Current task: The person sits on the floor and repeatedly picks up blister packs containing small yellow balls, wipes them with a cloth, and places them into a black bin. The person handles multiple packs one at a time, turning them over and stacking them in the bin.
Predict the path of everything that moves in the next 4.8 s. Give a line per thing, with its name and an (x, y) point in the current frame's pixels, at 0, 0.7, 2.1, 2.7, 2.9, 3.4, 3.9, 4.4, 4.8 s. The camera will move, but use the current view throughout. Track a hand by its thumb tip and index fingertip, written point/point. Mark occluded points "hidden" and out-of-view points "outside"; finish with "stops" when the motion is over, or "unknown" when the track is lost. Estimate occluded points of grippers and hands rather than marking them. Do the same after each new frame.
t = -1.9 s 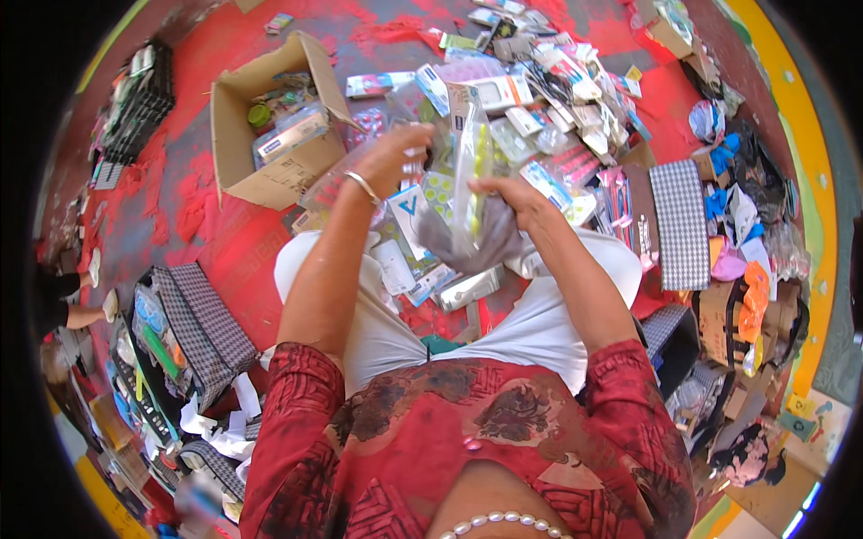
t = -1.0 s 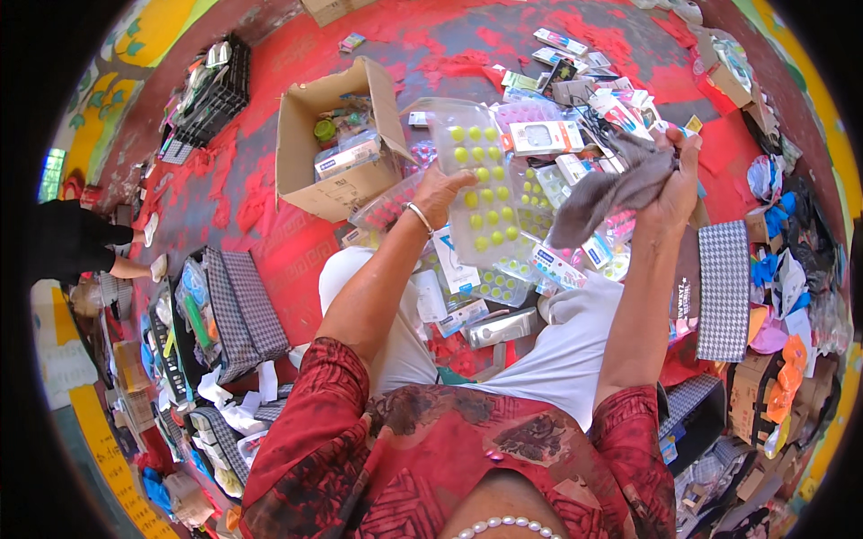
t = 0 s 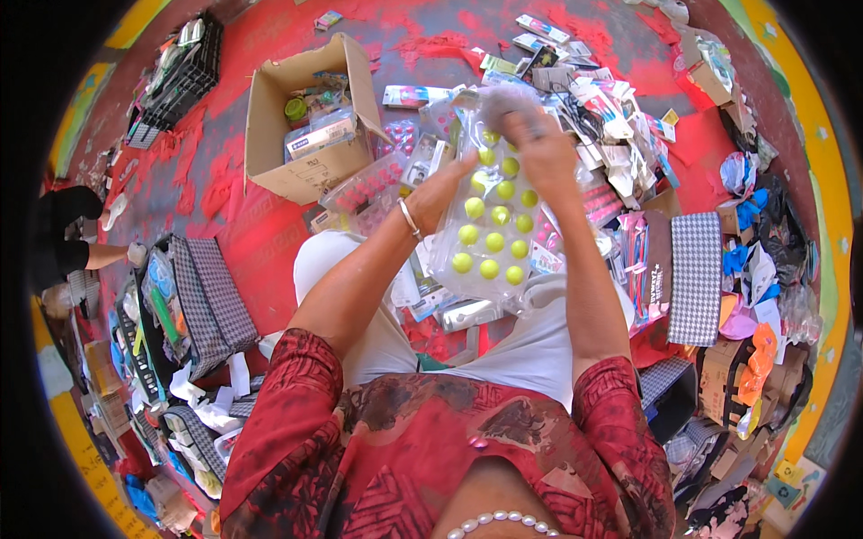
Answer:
clear blister pack with yellow balls: (496, 213) (467, 162) (495, 218) (507, 234) (507, 229) (497, 232) (491, 205) (467, 172) (497, 150)
grey cloth: (510, 110) (564, 163) (579, 196) (570, 183) (593, 126) (573, 171) (560, 163) (542, 159) (520, 155)
left hand: (474, 159)/(492, 168) (411, 125)/(434, 122) (477, 166)/(489, 166) (476, 158)/(481, 154) (472, 154)/(477, 152) (465, 154)/(475, 148) (497, 141)/(469, 110) (539, 184)/(475, 127) (536, 203)/(503, 119)
right hand: (518, 122)/(526, 107) (554, 168)/(558, 172) (572, 142)/(567, 132) (576, 129)/(566, 123) (574, 127)/(577, 119) (595, 134)/(579, 140) (549, 142)/(553, 130) (494, 154)/(508, 145) (504, 167)/(510, 134)

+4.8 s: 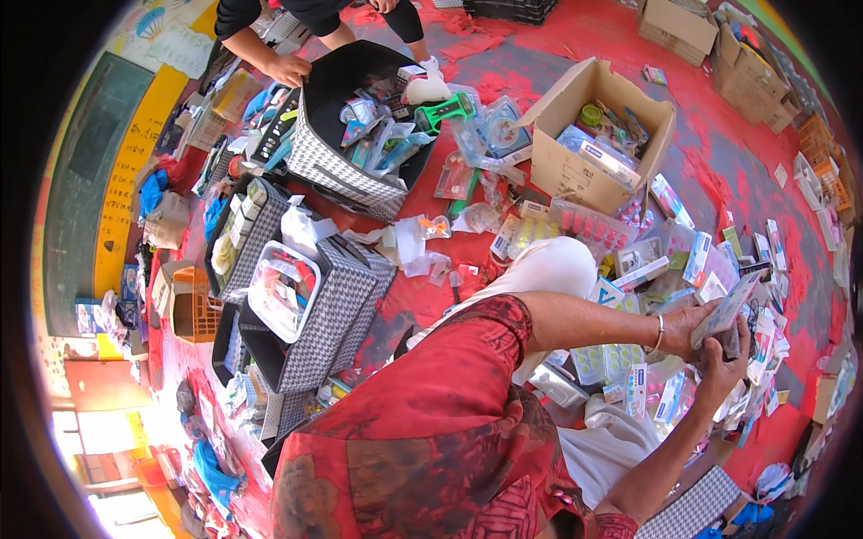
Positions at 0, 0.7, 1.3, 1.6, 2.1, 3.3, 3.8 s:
clear blister pack with yellow balls: (715, 317) (686, 358) (704, 301) (695, 320) (711, 288) (698, 317) (650, 375)
grey cloth: (725, 337) (718, 350) (737, 380) (702, 322) (708, 397) (713, 319) (723, 331)
left hand: (695, 371)/(732, 301) (723, 322)/(722, 313) (702, 239)/(707, 244) (710, 277)/(713, 284) (693, 205)/(705, 221) (707, 286)/(714, 299) (690, 365)/(717, 326)
right hand: (713, 334)/(731, 317) (748, 338)/(739, 322) (770, 371)/(765, 357) (705, 320)/(712, 311) (749, 360)/(735, 364) (709, 331)/(725, 320) (732, 325)/(745, 324)

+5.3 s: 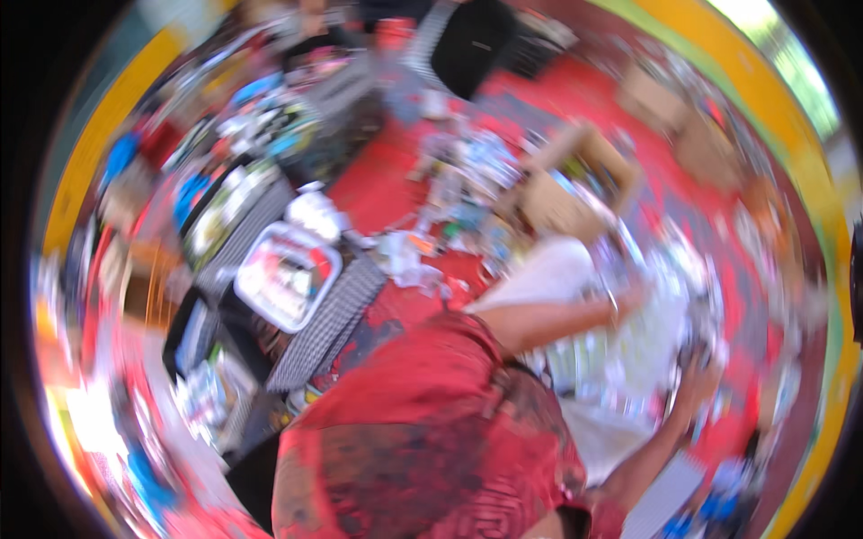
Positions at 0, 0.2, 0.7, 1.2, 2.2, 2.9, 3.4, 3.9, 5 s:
clear blister pack with yellow balls: (645, 337) (633, 321) (663, 298) (662, 315) (662, 301) (677, 337) (672, 340) (675, 298) (683, 286)
grey cloth: (690, 367) (677, 334) (655, 398) (640, 389) (677, 388) (713, 379) (733, 381) (663, 374) (634, 349)
left hand: (637, 311)/(649, 283) (641, 275)/(644, 276) (652, 251)/(665, 266) (665, 275)/(654, 271) (655, 309)/(668, 303) (669, 329)/(678, 334) (667, 327)/(676, 333) (680, 289)/(686, 286) (680, 259)/(686, 262)
right hand: (697, 342)/(707, 341) (671, 341)/(682, 329) (688, 391)/(677, 381) (669, 367)/(665, 362) (701, 374)/(703, 371) (723, 380)/(725, 377) (754, 381)/(750, 382) (660, 374)/(667, 372) (661, 338)/(650, 339)

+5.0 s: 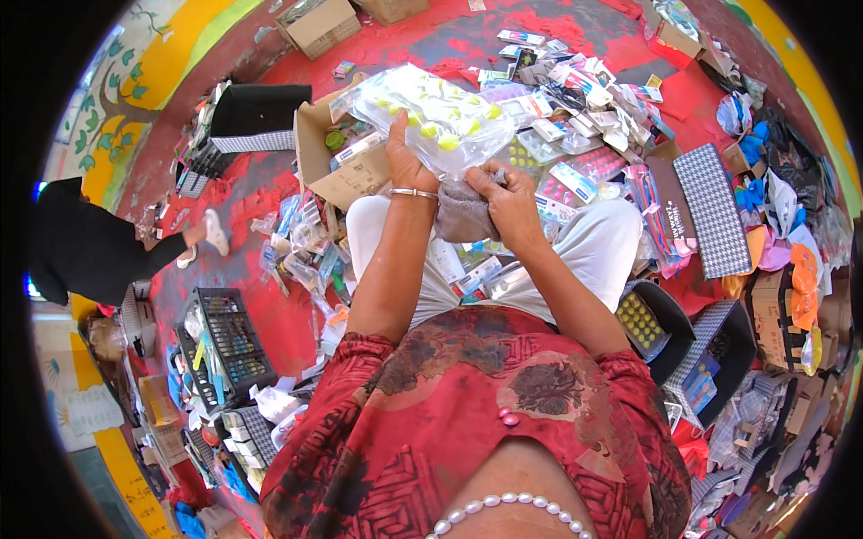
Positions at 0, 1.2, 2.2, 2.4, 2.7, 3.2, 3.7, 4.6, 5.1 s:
clear blister pack with yellow balls: (431, 116) (398, 126) (413, 96) (415, 104) (414, 98) (481, 135) (505, 87) (557, 95) (726, 292)
grey cloth: (467, 210) (527, 196) (518, 118) (559, 106) (540, 135) (554, 160) (543, 144) (567, 160) (700, 335)
left hand: (400, 109)/(420, 95) (423, 141)/(423, 123) (453, 142)/(441, 108) (448, 143)/(440, 113) (452, 148)/(446, 112) (441, 202)/(483, 147) (415, 126)/(429, 110) (407, 85)/(438, 62) (387, 90)/(402, 80)
right hand: (470, 173)/(469, 183) (536, 162)/(538, 160) (529, 109)/(539, 102) (562, 87)/(573, 85) (555, 106)/(565, 102) (519, 106)/(512, 110) (555, 92)/(543, 94) (602, 119)/(588, 103) (737, 332)/(734, 322)

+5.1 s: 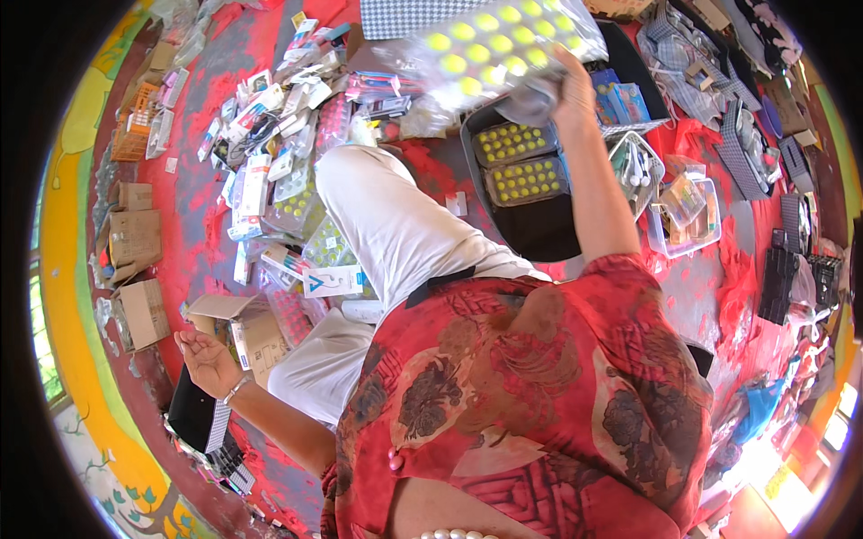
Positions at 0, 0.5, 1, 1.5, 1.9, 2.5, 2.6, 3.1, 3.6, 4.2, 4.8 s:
clear blister pack with yellow balls: (496, 47) (538, 197) (540, 208) (540, 227) (536, 232) (530, 236) (530, 236) stops
grey cloth: (534, 100) (554, 236) (554, 249) (563, 246) (555, 257) (560, 254) (560, 255) (561, 257) (546, 257) (555, 267) (547, 269)
left hand: (183, 346)/(179, 330) (199, 302)/(198, 287) (218, 287)/(219, 272) (238, 281)/(240, 269) (245, 285)/(249, 273) (248, 266)/(253, 256) (252, 266)/(257, 256) (252, 269)/(256, 259) (253, 266)/(256, 256) (277, 259)/(283, 250) (292, 262)/(300, 254)
right hand: (552, 50)/(543, 48) (562, 196)/(561, 201) (558, 224)/(557, 224) (565, 230)/(570, 225) (555, 242)/(561, 226) (561, 237)/(564, 234) (565, 239)/(569, 238) (567, 242)/(566, 243) (549, 246)/(559, 238) (565, 246)/(569, 242) (549, 256)/(569, 236)

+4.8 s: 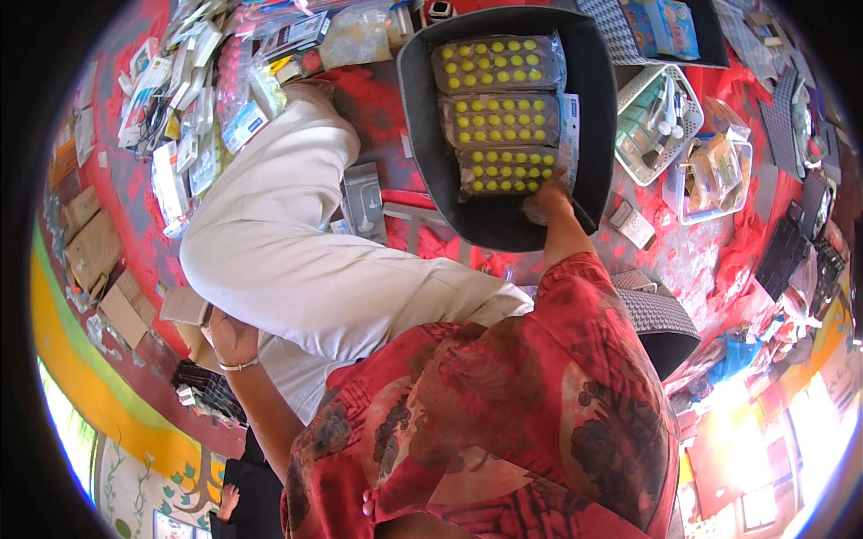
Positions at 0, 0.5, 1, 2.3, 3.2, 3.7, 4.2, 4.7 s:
grey cloth: (535, 209) (543, 199) (514, 210) (150, 258) (296, 200) (166, 231) (161, 283) (172, 337)
clear blister pack with yellow balls: hidden hidden hidden (222, 308) (262, 179) (155, 290) (150, 327) (175, 316)
left hand: (224, 295)/(230, 277) (222, 298)/(229, 280) (218, 300)/(221, 285) (205, 335)/(202, 325) (184, 359)/(180, 347) (172, 336)/(172, 322) (166, 340)/(158, 307) (176, 334)/(167, 310)
right hand: (539, 194)/(565, 170) (550, 181)/(565, 168) (516, 182)/(513, 148) (114, 254)/(121, 252) (289, 206)/(285, 195) (149, 253)/(154, 235) (140, 299)/(143, 284) (175, 330)/(162, 338)

